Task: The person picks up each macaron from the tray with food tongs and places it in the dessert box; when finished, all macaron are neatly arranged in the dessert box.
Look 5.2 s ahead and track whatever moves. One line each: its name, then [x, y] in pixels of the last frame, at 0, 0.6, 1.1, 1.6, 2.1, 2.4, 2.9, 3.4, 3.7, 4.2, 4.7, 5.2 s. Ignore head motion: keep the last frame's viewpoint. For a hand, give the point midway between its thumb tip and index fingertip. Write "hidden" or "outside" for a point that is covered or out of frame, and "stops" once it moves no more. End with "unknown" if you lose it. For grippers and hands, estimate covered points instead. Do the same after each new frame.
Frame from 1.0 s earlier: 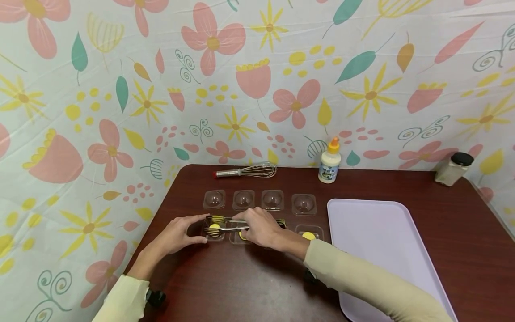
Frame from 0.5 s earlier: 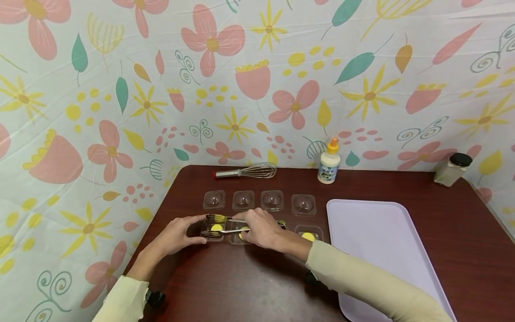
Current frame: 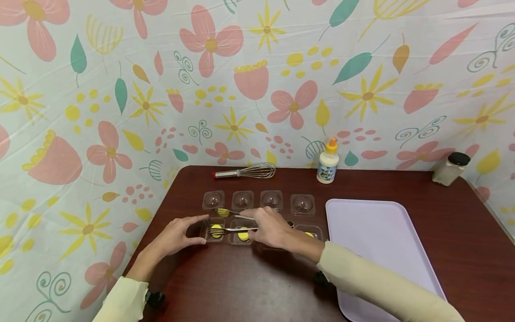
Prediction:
metal food tongs: [246, 224] [275, 212] [335, 203] [409, 212] [448, 231] [455, 236] [464, 242] [468, 246] stops
right hand: [253, 222] [282, 212] [345, 205] [422, 217] [465, 234] [472, 240] [477, 240] [455, 210] [390, 205] [324, 232] [318, 237] [317, 238]

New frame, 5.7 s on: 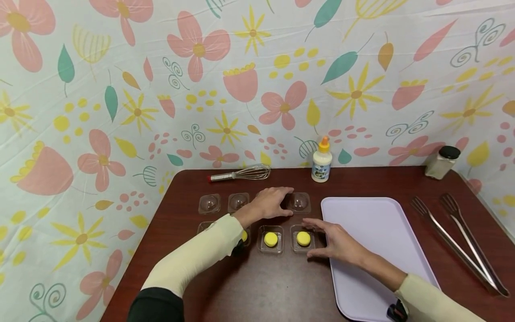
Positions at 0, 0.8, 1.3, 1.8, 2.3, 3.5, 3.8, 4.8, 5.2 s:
clear plastic lid: [299, 203] [297, 209] [301, 228] [302, 235] stops
left hand: [301, 200] [297, 210] [302, 226] [305, 233] [305, 235] [306, 236] [305, 236] [269, 192] [272, 198]
right hand: [313, 237] [313, 234] [314, 227] [316, 234] [316, 237] [316, 238] [315, 237] [292, 232] [285, 233]

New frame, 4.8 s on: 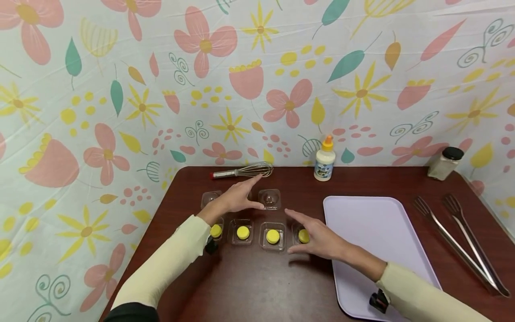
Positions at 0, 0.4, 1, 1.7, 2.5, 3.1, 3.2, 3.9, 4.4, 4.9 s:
clear plastic lid: [270, 199] [270, 199] [270, 199] [269, 198] [270, 209] [273, 224] [273, 226] [273, 231] stops
left hand: [272, 190] [274, 196] [274, 198] [272, 197] [272, 208] [275, 223] [275, 225] unknown

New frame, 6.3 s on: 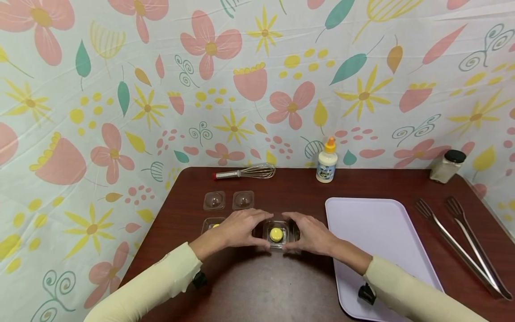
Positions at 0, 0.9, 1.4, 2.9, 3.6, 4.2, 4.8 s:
clear plastic lid: [243, 199] [243, 199] [243, 199] [242, 200] [239, 204] [242, 221] [244, 228]
left hand: [280, 229] [242, 188] [247, 194] [246, 199] [243, 204] [244, 219] [246, 228]
right hand: [291, 231] [268, 222] [258, 227] stops

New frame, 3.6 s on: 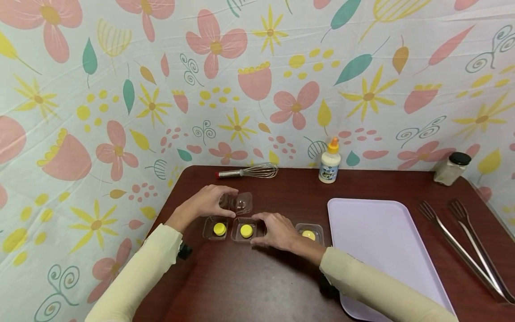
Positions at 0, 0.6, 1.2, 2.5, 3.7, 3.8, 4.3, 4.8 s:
clear plastic lid: [241, 203] [245, 220] [246, 227] stops
left hand: [245, 203] [246, 218] [248, 227] [249, 231] [249, 229] [248, 228] [236, 206] [222, 189]
right hand: [260, 230] [261, 225] [258, 227] [258, 230] [259, 229] [259, 229] [253, 223] [242, 222]

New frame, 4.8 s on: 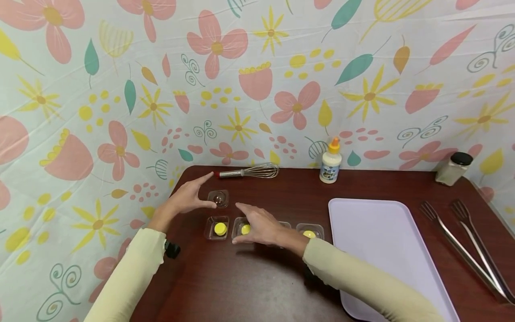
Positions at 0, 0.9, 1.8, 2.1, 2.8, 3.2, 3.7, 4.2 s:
clear plastic lid: [217, 199] [217, 199] [218, 198] [218, 198] [216, 197] [214, 202] [216, 210] [219, 217]
left hand: [223, 189] [222, 196] [223, 198] [223, 199] [220, 197] [219, 202] [220, 209] [220, 216]
right hand: [242, 222] [231, 225] stops

